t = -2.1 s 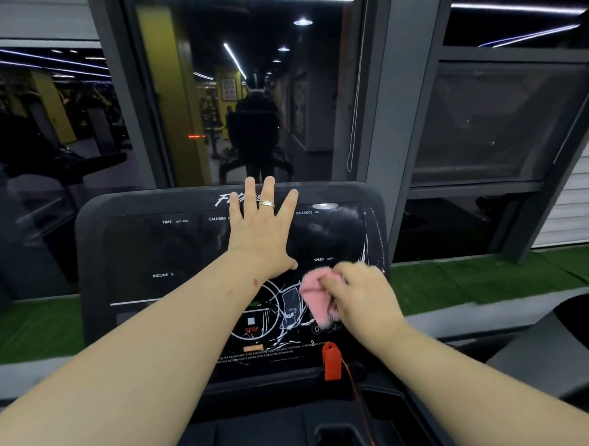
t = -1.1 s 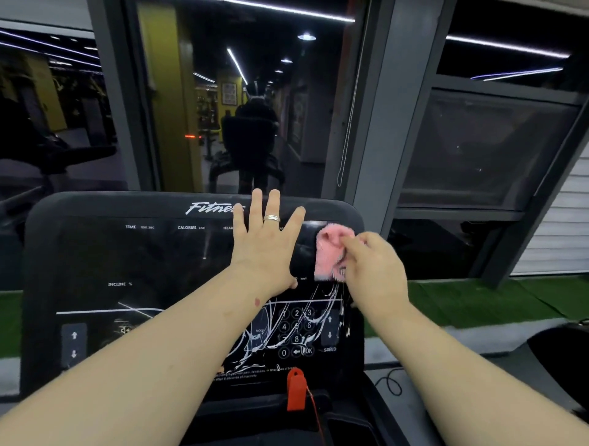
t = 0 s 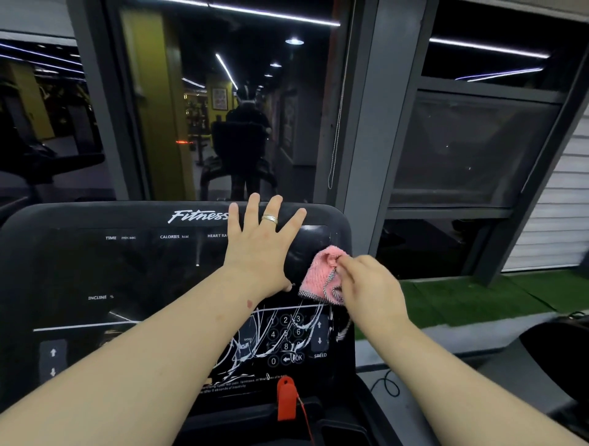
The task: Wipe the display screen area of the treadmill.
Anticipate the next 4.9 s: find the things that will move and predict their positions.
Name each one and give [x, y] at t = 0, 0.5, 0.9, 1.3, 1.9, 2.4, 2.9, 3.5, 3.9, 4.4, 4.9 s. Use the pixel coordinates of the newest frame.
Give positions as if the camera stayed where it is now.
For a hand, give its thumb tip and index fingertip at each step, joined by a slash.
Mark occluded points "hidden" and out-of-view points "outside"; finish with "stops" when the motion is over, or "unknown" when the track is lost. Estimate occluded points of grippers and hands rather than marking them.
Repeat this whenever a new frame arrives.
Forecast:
pink cleaning cloth: [323, 276] [321, 248] [316, 250] [317, 269] [319, 267] [318, 260] [314, 262] [314, 263] [330, 256] [332, 274] [337, 318]
right hand: [340, 273]/[336, 267] [342, 236]/[335, 231] [343, 253]/[333, 237] [341, 272]/[333, 261] [341, 262]/[333, 254] [337, 254]/[329, 246] [337, 249]/[325, 245] [329, 273]/[314, 254] [342, 252]/[328, 234] [343, 263]/[332, 248] [347, 300]/[342, 300]

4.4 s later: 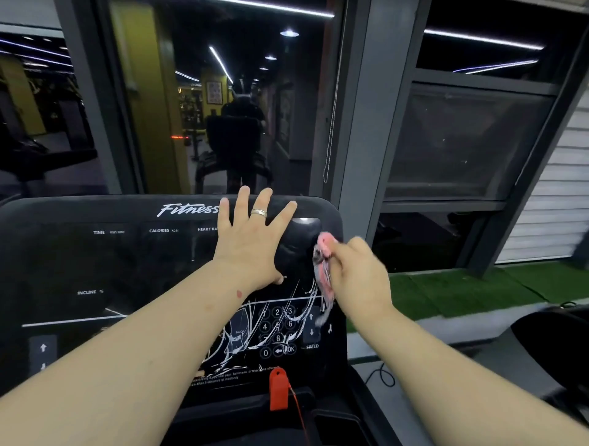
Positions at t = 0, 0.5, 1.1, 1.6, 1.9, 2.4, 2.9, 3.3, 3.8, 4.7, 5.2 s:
pink cleaning cloth: [323, 267] [328, 310] [327, 298] [319, 256] [318, 287] [321, 278] [324, 328] [323, 344] [319, 320] [306, 340] [306, 319]
right hand: [334, 255]/[323, 241] [338, 292]/[334, 292] [336, 283]/[331, 276] [332, 238]/[321, 229] [330, 270]/[321, 264] [332, 258]/[325, 251] [341, 314]/[332, 307] [337, 326]/[330, 321] [333, 310]/[325, 299] [320, 322]/[317, 320] [323, 298]/[322, 311]

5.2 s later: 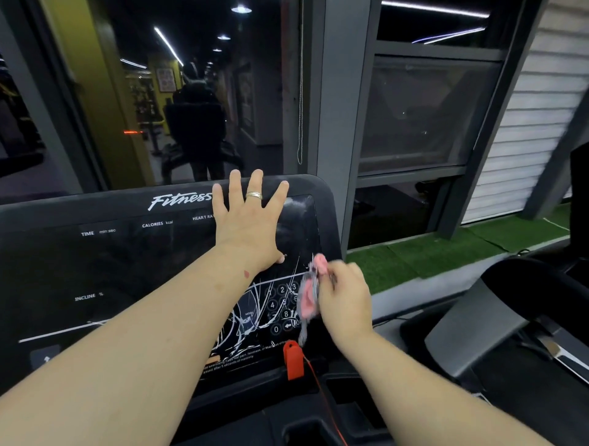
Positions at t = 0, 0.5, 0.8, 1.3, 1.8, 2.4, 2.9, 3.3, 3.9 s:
pink cleaning cloth: [310, 292] [303, 283] [311, 273] [289, 307] [291, 299] [286, 307] [306, 291] [303, 250] [285, 320]
left hand: [288, 254]/[282, 176] [290, 255]/[284, 176] [282, 254]/[282, 176] [256, 250]/[249, 170] [257, 249]/[248, 169] [256, 248]/[248, 170] [257, 249]/[248, 169] [257, 248]/[247, 169] [255, 255]/[248, 174]
right hand: [324, 270]/[324, 282] [319, 263]/[316, 268] [325, 252]/[319, 249] [302, 293]/[291, 280] [300, 285]/[288, 278] [297, 292]/[288, 282] [320, 271]/[313, 266] [318, 225]/[312, 225] [299, 303]/[291, 288]

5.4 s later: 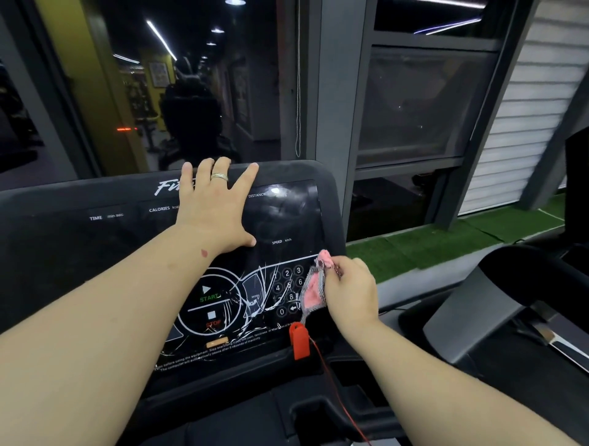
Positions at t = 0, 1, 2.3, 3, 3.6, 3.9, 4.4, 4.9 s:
pink cleaning cloth: [315, 284] [316, 299] [306, 276] [326, 281] [325, 283] [329, 281] [336, 300] [330, 300]
right hand: [328, 258]/[324, 269] [333, 280]/[325, 279] [324, 270]/[310, 255] [338, 287]/[331, 271] [336, 288]/[330, 277] [336, 284]/[329, 278] [347, 297]/[342, 282] [340, 297]/[333, 281]

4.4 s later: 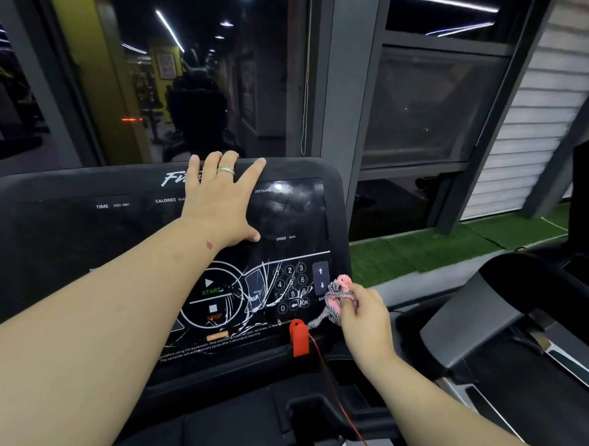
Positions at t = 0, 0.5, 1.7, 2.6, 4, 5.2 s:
pink cleaning cloth: [337, 299] [331, 298] [291, 267] [290, 265] [275, 268] [256, 282]
left hand: [265, 236]/[260, 153] [264, 236]/[261, 152] [231, 252]/[232, 169] [231, 250]/[231, 168] [231, 249]/[230, 167] [206, 249]/[201, 162]
right hand: [348, 297]/[343, 281] [341, 296]/[335, 280] [303, 264]/[297, 246] [298, 264]/[293, 246] [285, 266]/[286, 274] [271, 273]/[266, 276]

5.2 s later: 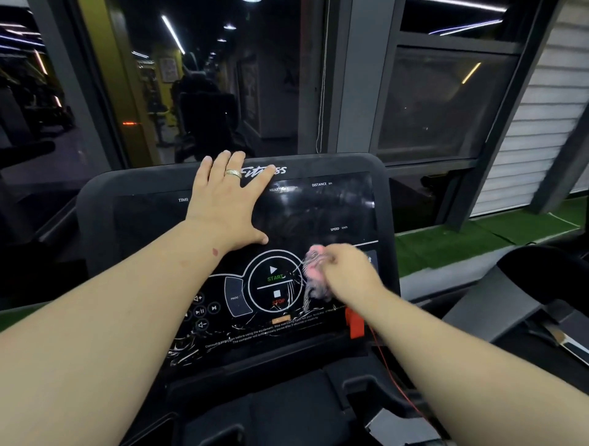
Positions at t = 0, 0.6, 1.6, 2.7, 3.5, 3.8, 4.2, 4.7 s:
pink cleaning cloth: [316, 269] [295, 273] [285, 280] [286, 297] [305, 288] [295, 301] [299, 301] [266, 315]
left hand: [275, 238]/[272, 158] [275, 236]/[272, 158] [260, 241]/[250, 161] stops
right hand: [330, 261]/[324, 264] [309, 267]/[298, 262] [293, 271]/[289, 265] [292, 295]/[285, 280] [312, 285]/[305, 272] [302, 294]/[292, 279] [304, 301]/[299, 284] [275, 322]/[263, 308]

